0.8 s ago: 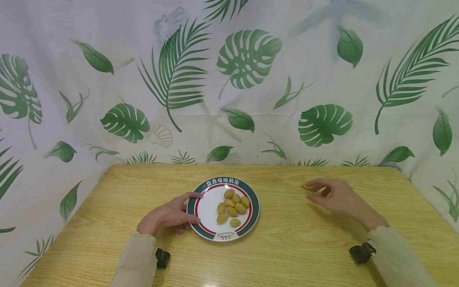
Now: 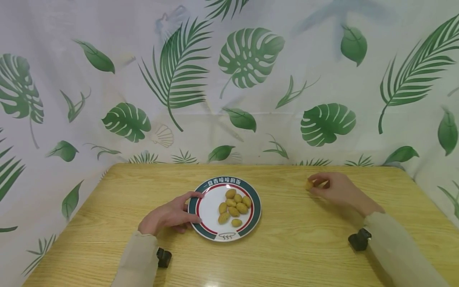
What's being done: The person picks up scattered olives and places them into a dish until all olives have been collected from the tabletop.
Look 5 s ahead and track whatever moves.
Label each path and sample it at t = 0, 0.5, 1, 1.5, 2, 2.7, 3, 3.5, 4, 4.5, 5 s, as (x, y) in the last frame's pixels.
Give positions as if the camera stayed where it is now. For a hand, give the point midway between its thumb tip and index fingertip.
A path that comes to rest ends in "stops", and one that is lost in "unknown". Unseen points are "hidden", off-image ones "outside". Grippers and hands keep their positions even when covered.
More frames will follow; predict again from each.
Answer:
yellow-green olive: (309, 184) (307, 185) (307, 185) (307, 186) (306, 186) (296, 186) (290, 187) (280, 187) (269, 186) (256, 187) (243, 186)
right hand: (308, 182) (305, 182) (305, 183) (306, 184) (306, 185) (296, 185) (291, 184) (282, 185) (271, 184) (259, 185) (247, 185)

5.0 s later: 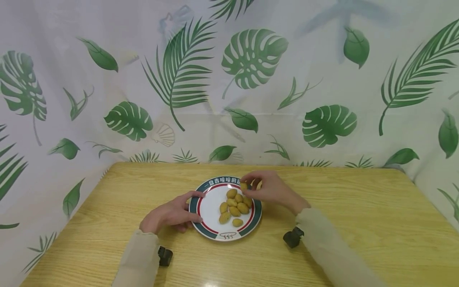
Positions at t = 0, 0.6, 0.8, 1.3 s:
yellow-green olive: (244, 187) (232, 187) (229, 189) (224, 193)
right hand: (248, 185) (236, 186) (234, 187) (229, 191)

